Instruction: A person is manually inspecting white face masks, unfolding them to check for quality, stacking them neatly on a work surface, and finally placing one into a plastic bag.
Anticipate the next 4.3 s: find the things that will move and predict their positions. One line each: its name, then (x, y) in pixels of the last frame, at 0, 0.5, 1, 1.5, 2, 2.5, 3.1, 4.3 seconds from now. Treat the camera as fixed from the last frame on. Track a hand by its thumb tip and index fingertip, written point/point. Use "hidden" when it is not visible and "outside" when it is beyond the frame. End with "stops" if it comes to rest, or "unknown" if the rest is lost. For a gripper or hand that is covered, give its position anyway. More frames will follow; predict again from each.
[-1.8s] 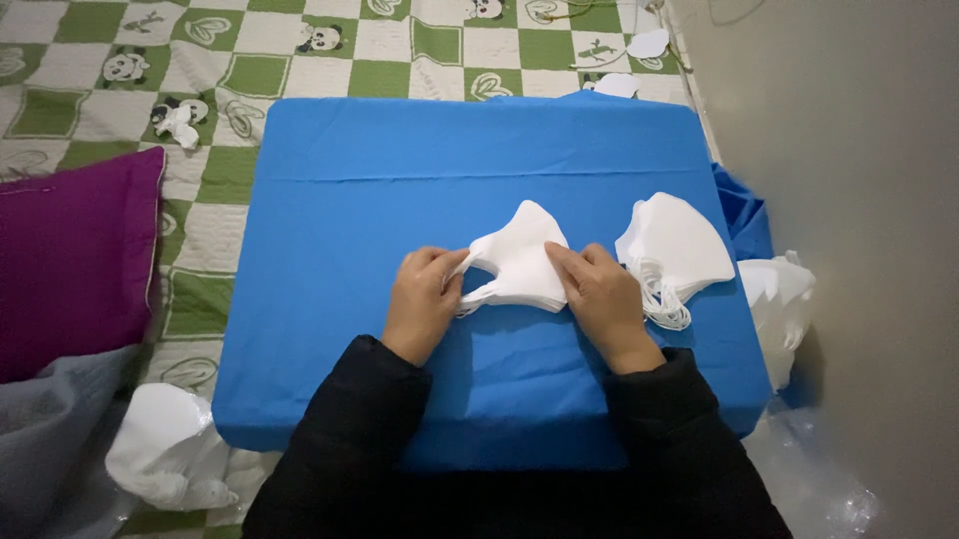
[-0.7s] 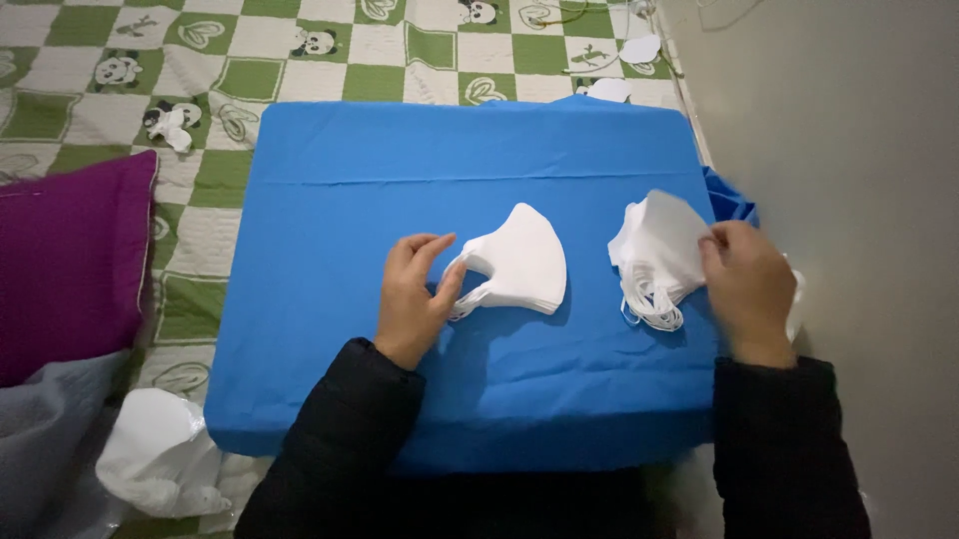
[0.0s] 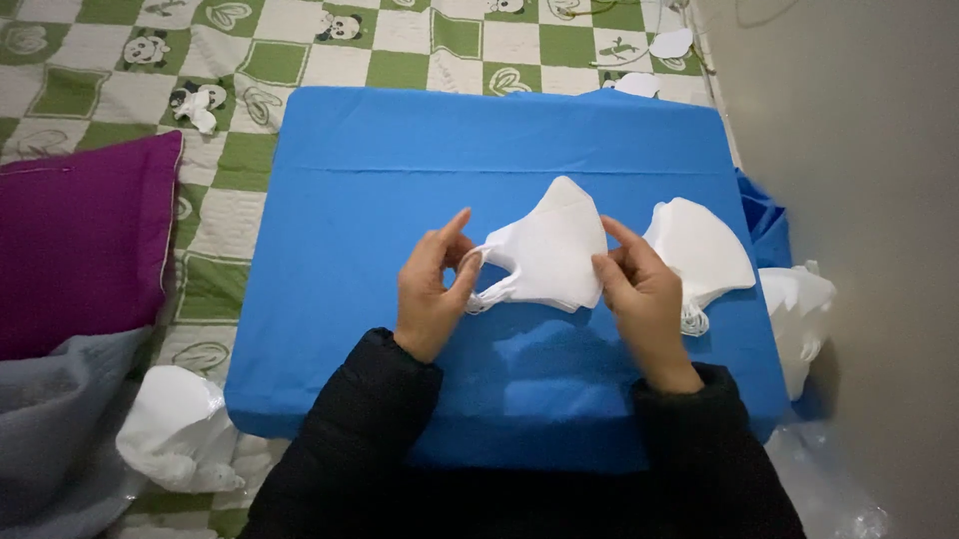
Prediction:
white face mask: (700, 247) (700, 247) (700, 247) (700, 247) (694, 244) (590, 256) (546, 248) (545, 255)
left hand: (476, 257)/(465, 209) (479, 266)/(482, 236) (470, 271)/(481, 241) (478, 257)/(475, 232) (479, 256)/(474, 229) (517, 302)/(500, 221) (478, 261)/(480, 223) (476, 257)/(473, 234)
right hand: (602, 256)/(606, 221) (583, 257)/(579, 225) (577, 265)/(568, 243) (710, 244)/(730, 216) (711, 256)/(736, 231) (645, 265)/(644, 228) (590, 257)/(589, 224) (692, 252)/(739, 213)

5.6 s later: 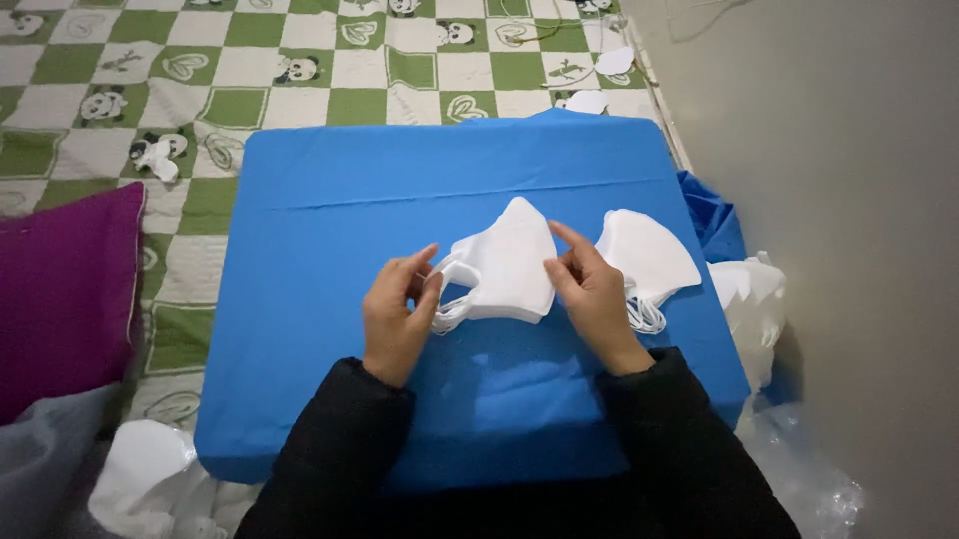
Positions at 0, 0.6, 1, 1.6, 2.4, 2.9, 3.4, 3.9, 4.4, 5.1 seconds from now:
white face mask: (650, 256) (650, 256) (650, 256) (650, 256) (622, 242) (510, 256) (497, 267) stops
left hand: (438, 276)/(434, 245) (443, 287)/(440, 255) (450, 287)/(439, 259) (441, 278)/(432, 257) (451, 289)/(442, 245) (434, 279)/(422, 238) (455, 291)/(423, 233) (441, 284)/(438, 254) (431, 293)/(445, 264) (444, 283)/(439, 259)
right hand: (554, 262)/(554, 225) (539, 265)/(526, 242) (556, 262)/(549, 238) (649, 255)/(683, 230) (670, 242)/(662, 237) (559, 262)/(560, 223) (551, 272)/(545, 237) (544, 266)/(536, 234) (537, 281)/(522, 264) (647, 260)/(680, 229)

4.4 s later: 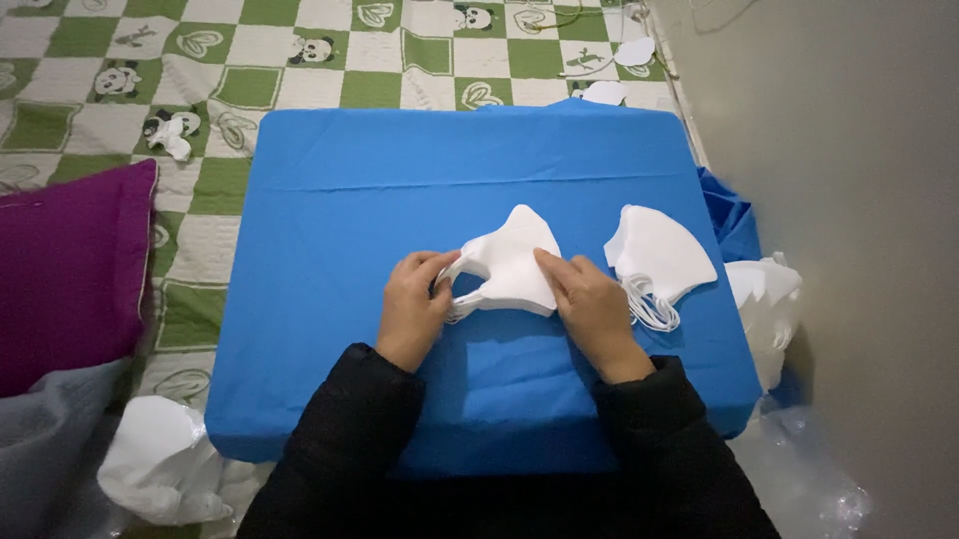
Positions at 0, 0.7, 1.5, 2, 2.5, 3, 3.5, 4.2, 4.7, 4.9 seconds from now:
white face mask: (662, 253) (662, 253) (604, 244) (519, 249) (514, 259) (523, 251) stops
white face mask: hidden hidden hidden (662, 253) (662, 253) (662, 253) (662, 253) (659, 247) (607, 275) (550, 265)
left hand: (443, 281)/(459, 252) (457, 271)/(453, 247) (474, 292)/(458, 224) (449, 263)/(447, 234) (465, 278)/(456, 246) (449, 276)/(458, 254) (457, 266)/(445, 238) (452, 266)/(446, 240) (464, 280)/(455, 212) (512, 298)/(490, 214)
right hand: (551, 273)/(536, 255) (663, 256)/(698, 225) (652, 268)/(652, 235) (566, 257)/(568, 220) (553, 260)/(543, 239) (553, 269)/(540, 252) (658, 247)/(682, 205) (653, 253)/(682, 216) (651, 269)/(641, 244) (597, 244)/(591, 224)

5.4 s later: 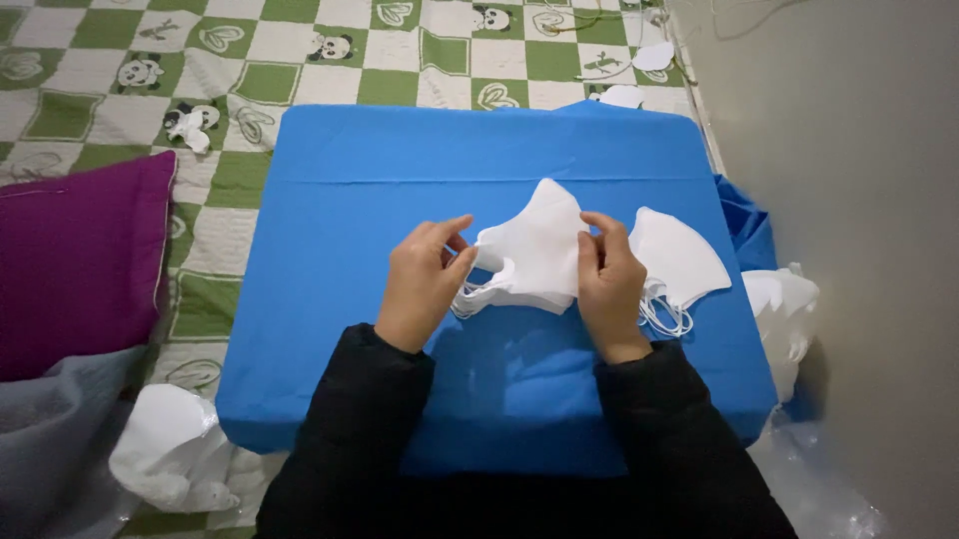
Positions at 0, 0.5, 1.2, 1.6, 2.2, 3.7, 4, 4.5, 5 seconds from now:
white face mask: (679, 256) (679, 256) (679, 256) (679, 256) (722, 233) (533, 261) stops
left hand: (472, 252)/(471, 218) (477, 260)/(474, 236) (481, 261)/(462, 236) (471, 247)/(458, 233) (471, 251)/(468, 224) (472, 273)/(474, 240) (470, 252)/(462, 228) (460, 250)/(460, 231) (482, 256)/(474, 222)
right hand: (588, 235)/(584, 216) (568, 248)/(558, 232) (649, 239)/(647, 219) (686, 266)/(707, 231) (770, 242)/(765, 236) (567, 268)/(558, 249) (678, 252)/(675, 231) (688, 266)/(698, 238) (719, 253)/(725, 253)

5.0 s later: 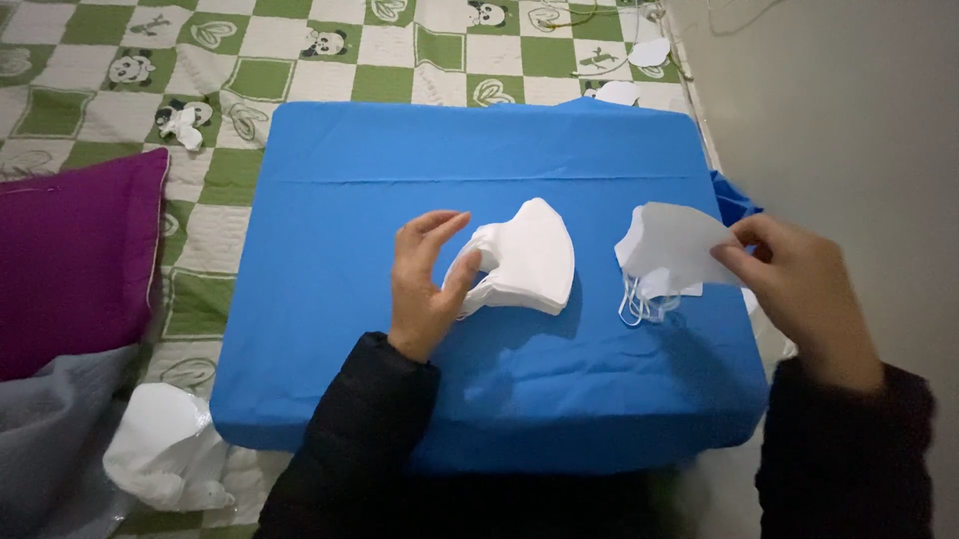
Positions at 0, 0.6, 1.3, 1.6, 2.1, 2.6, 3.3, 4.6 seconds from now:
stack of white face masks: (527, 269) (527, 269) (527, 269) (527, 269) (527, 269) (527, 269) (527, 269) (550, 265)
white face mask: (676, 249) (538, 239) (528, 255) (528, 255) (528, 255) (528, 255) hidden hidden
white face mask: hidden (660, 254) (660, 254) (660, 254) (660, 254) (619, 253) (538, 241) hidden
left hand: (476, 253)/(468, 218) (466, 248)/(458, 212) (454, 274)/(471, 239) (468, 271)/(464, 234) (468, 253)/(464, 221) (513, 280)/(489, 207) (460, 241)/(463, 223) (530, 270)/(507, 231)
right hand: (714, 249)/(720, 249) (586, 251)/(596, 205) (563, 266)/(547, 246) (576, 260)/(566, 235) (665, 262)/(686, 236) (652, 252)/(650, 260) (584, 250)/(581, 210) (549, 276)/(578, 234)

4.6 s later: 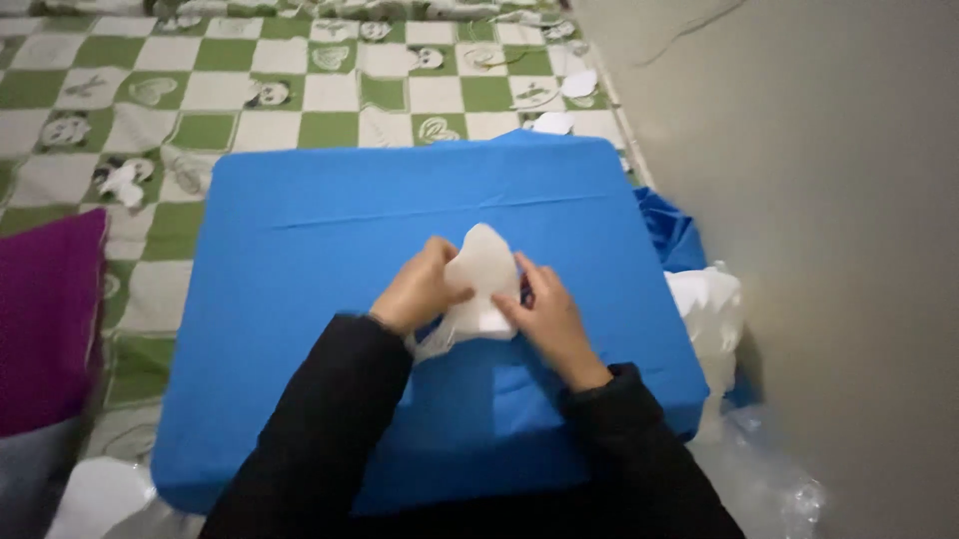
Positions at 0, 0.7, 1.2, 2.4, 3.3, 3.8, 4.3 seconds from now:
stack of white face masks: (479, 289) (461, 349) (453, 349) (455, 358) (469, 352) (489, 337) (503, 337)
left hand: (476, 295)/(451, 260) (470, 366)/(450, 330) (472, 374)/(449, 334) (470, 368)/(460, 348) (466, 417)/(437, 310) (446, 368)/(416, 316) (370, 390)/(365, 355)
right hand: (494, 299)/(518, 256) (480, 374)/(486, 314) (484, 385)/(489, 319) (480, 389)/(497, 322) (507, 368)/(504, 332) (535, 345)/(550, 305) (788, 429)/(804, 406)

